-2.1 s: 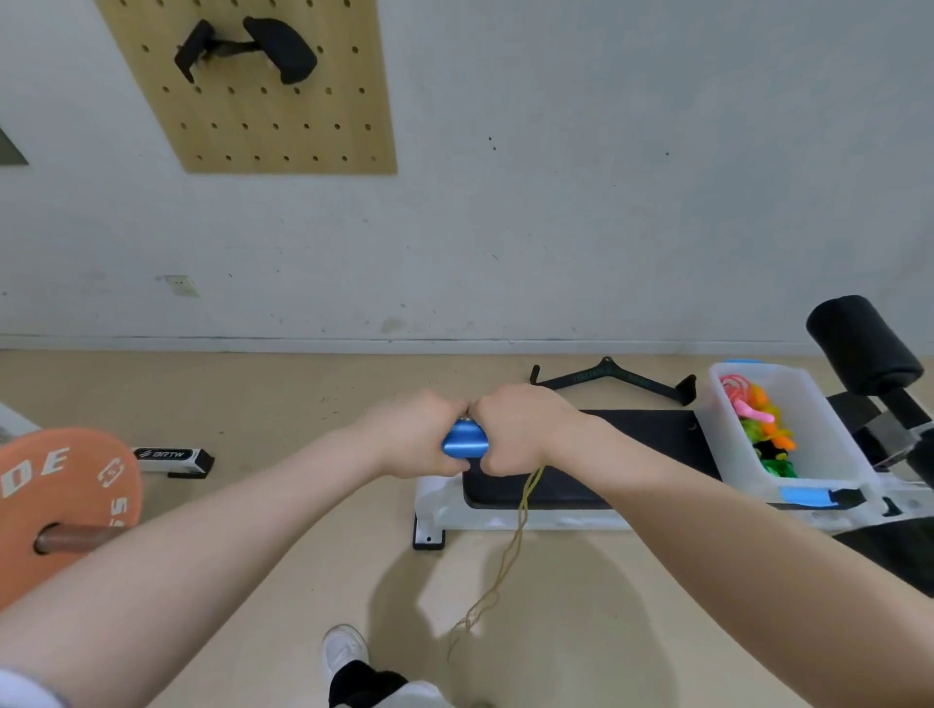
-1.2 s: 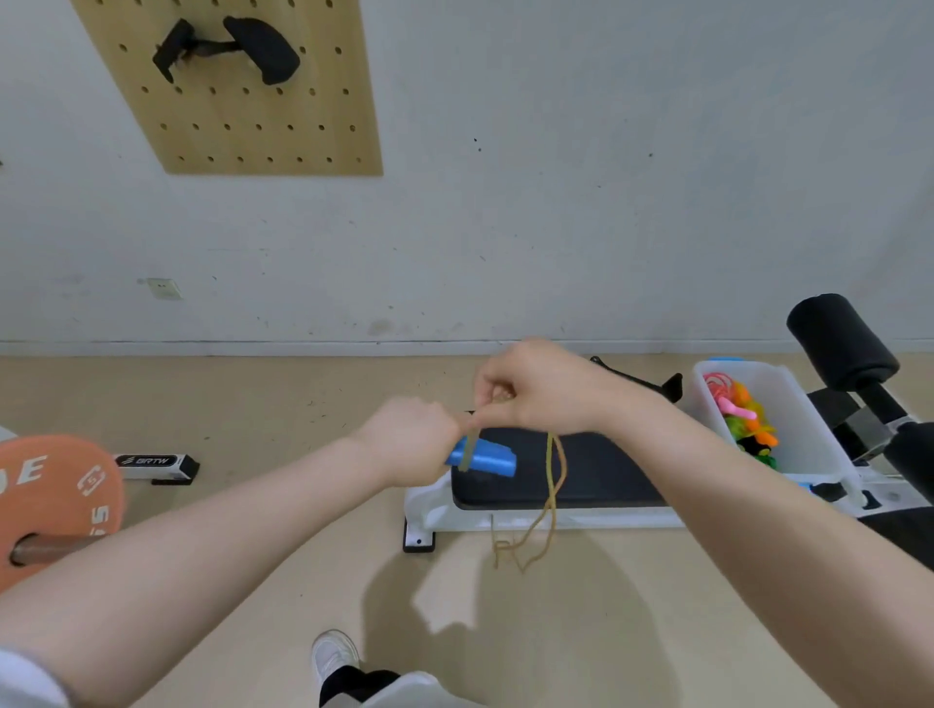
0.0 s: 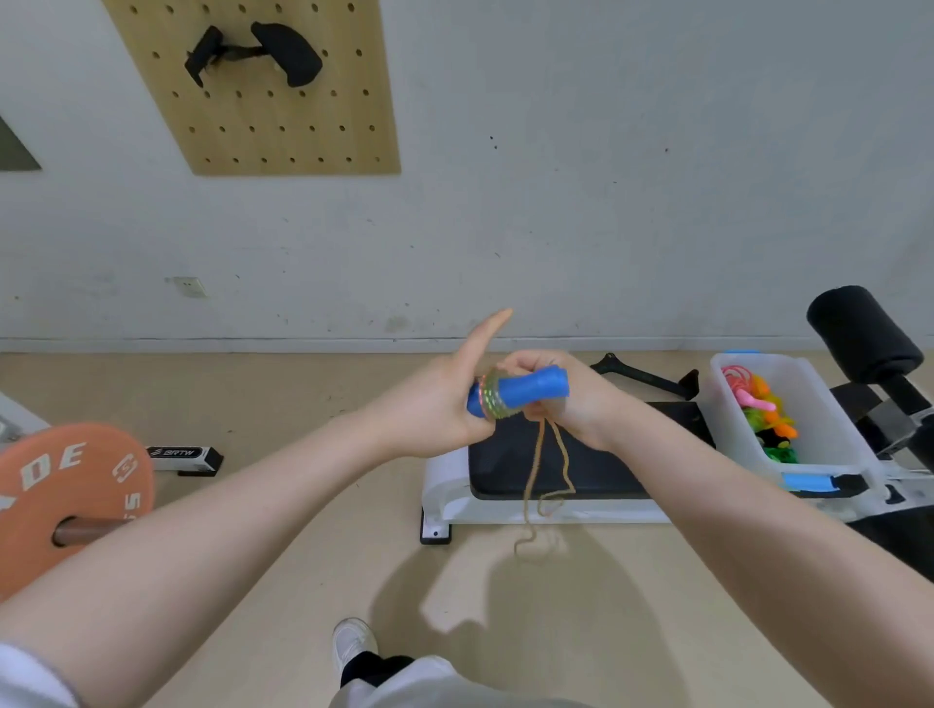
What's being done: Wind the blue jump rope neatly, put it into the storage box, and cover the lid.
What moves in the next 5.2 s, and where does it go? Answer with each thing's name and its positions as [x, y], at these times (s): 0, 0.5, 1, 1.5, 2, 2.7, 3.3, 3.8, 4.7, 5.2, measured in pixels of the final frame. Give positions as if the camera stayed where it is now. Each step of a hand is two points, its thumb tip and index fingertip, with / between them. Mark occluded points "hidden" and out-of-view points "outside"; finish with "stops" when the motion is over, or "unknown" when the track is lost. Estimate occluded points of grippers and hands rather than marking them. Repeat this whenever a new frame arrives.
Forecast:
blue-handled jump rope: [506, 393] [471, 433] [506, 377] [483, 429] [496, 418] [446, 372] [495, 462] [455, 370] [493, 400] [471, 393]
left hand: [485, 411]/[510, 308] [439, 433]/[446, 419] [499, 403]/[522, 322] [453, 427]/[463, 423] [483, 445]/[515, 362] [449, 408]/[454, 375] [473, 466]/[483, 429] [461, 407]/[466, 360] [479, 433]/[492, 366] [463, 423]/[456, 386]
right hand: [497, 383]/[499, 393] [486, 409]/[481, 415] [509, 383]/[522, 401] [491, 415]/[497, 418] [489, 396]/[505, 403] [489, 401]/[499, 410] [487, 417]/[497, 423] [486, 418]/[481, 448] [491, 411]/[499, 427] [482, 444]/[495, 450]

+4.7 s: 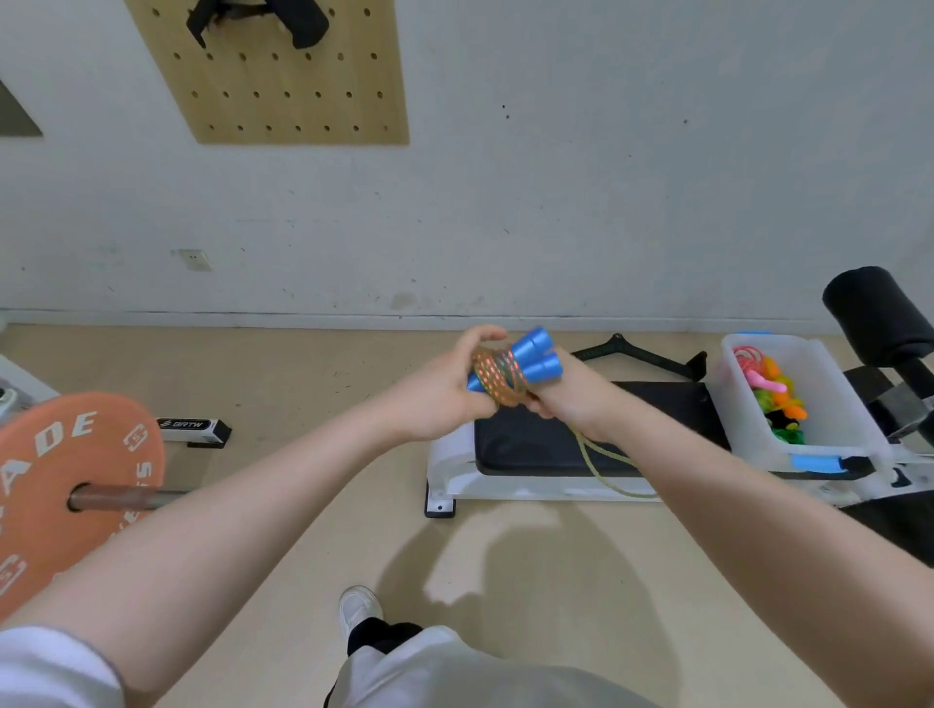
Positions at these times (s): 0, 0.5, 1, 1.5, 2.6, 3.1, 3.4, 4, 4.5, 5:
blue-handled jump rope: [506, 371] [483, 364] [527, 437] [530, 349] [520, 376] [524, 472] [532, 478] [508, 407] [501, 394] [492, 394]
left hand: [491, 403]/[506, 336] [475, 394]/[467, 358] [490, 462]/[494, 439] [536, 363]/[526, 332] [555, 382]/[515, 386] [526, 490]/[570, 397] [514, 481]/[507, 442] [534, 426]/[534, 407] [516, 410]/[513, 370] [507, 424]/[512, 379]
right hand: [504, 382]/[512, 397] [494, 415]/[507, 421] [503, 386]/[540, 382] [530, 364]/[529, 371] [534, 349]/[552, 401] [518, 447]/[546, 473] [527, 442]/[549, 460] [524, 382]/[513, 380] [536, 370]/[522, 372] [528, 367]/[521, 364]

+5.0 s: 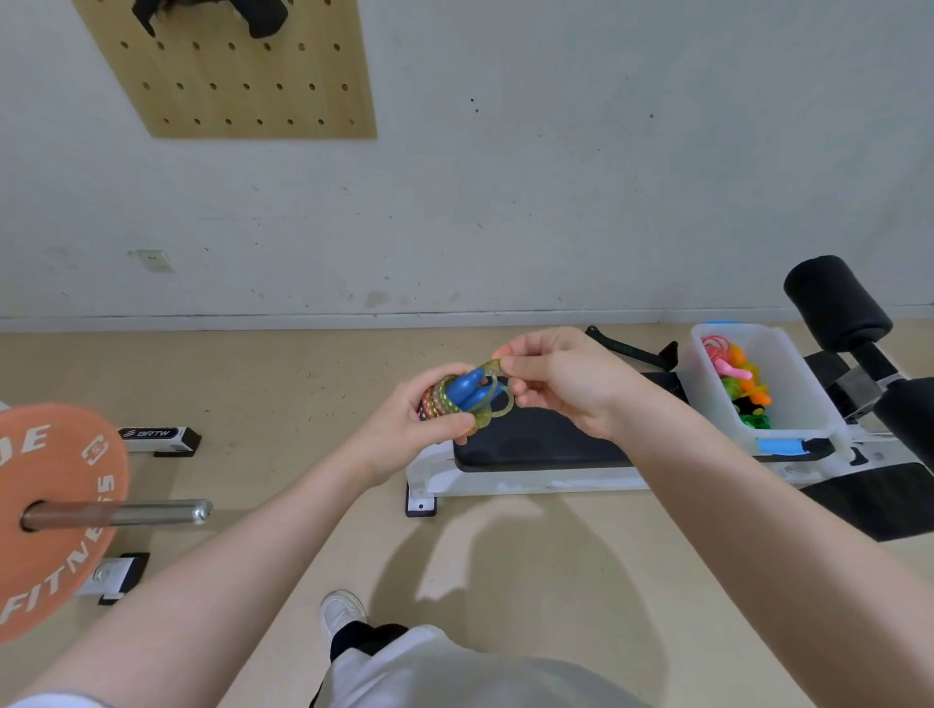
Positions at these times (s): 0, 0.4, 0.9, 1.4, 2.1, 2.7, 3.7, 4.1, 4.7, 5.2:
blue-handled jump rope: [463, 394] [468, 389] [447, 365] [428, 338] [467, 314] [630, 275] [739, 408] [761, 406] [761, 406] hidden
clear storage box with blue latches: [759, 390] [759, 390] [759, 390] [759, 390] [759, 390] [759, 390] [744, 384] [745, 387] [669, 370] [680, 379]
clear lid with blue handle: hidden hidden hidden hidden hidden hidden [815, 377] [809, 368] [734, 314] [692, 354]
left hand: [479, 424]/[482, 378] [483, 373]/[485, 368] [443, 323]/[473, 334] [446, 315]/[436, 327] [478, 304]/[472, 309] [614, 253]/[640, 273] [721, 368]/[694, 368] [723, 360]/[700, 370] [665, 388]/[672, 381] [614, 357]/[607, 360]
right hand: [498, 365]/[491, 363] [496, 351]/[479, 346] [466, 326]/[460, 319] [454, 326]/[452, 326] [489, 313]/[485, 305] [622, 284]/[635, 274] [747, 413]/[734, 394] [807, 375]/[817, 374] [740, 337]/[739, 335] [700, 384]/[692, 378]

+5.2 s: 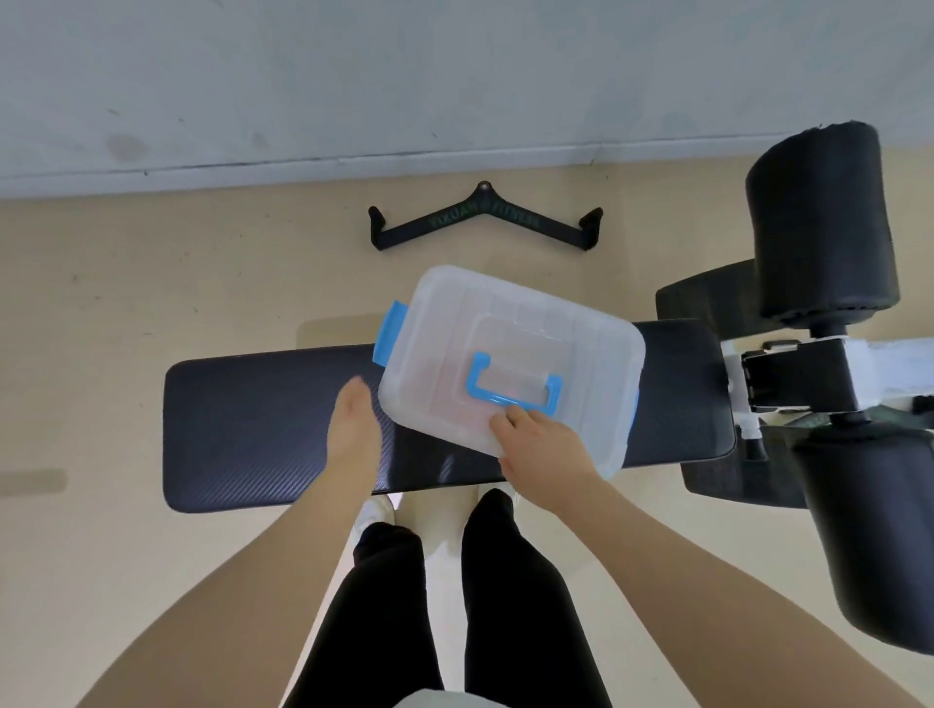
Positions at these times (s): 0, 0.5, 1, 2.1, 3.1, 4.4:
clear storage box with blue latches: [496, 387] [496, 387] [504, 391] [510, 382] [509, 384] outside
clear lid with blue handle: [512, 369] [523, 372] [512, 381] [512, 371] [511, 374] outside
left hand: [364, 383]/[368, 372] [416, 357]/[413, 301] [400, 341]/[395, 352] [401, 347]/[387, 356] [380, 414]/[366, 383] outside
right hand: [503, 441]/[497, 421] [589, 402]/[650, 370] [586, 400]/[618, 402] [621, 387]/[625, 388] [483, 408]/[483, 374] outside

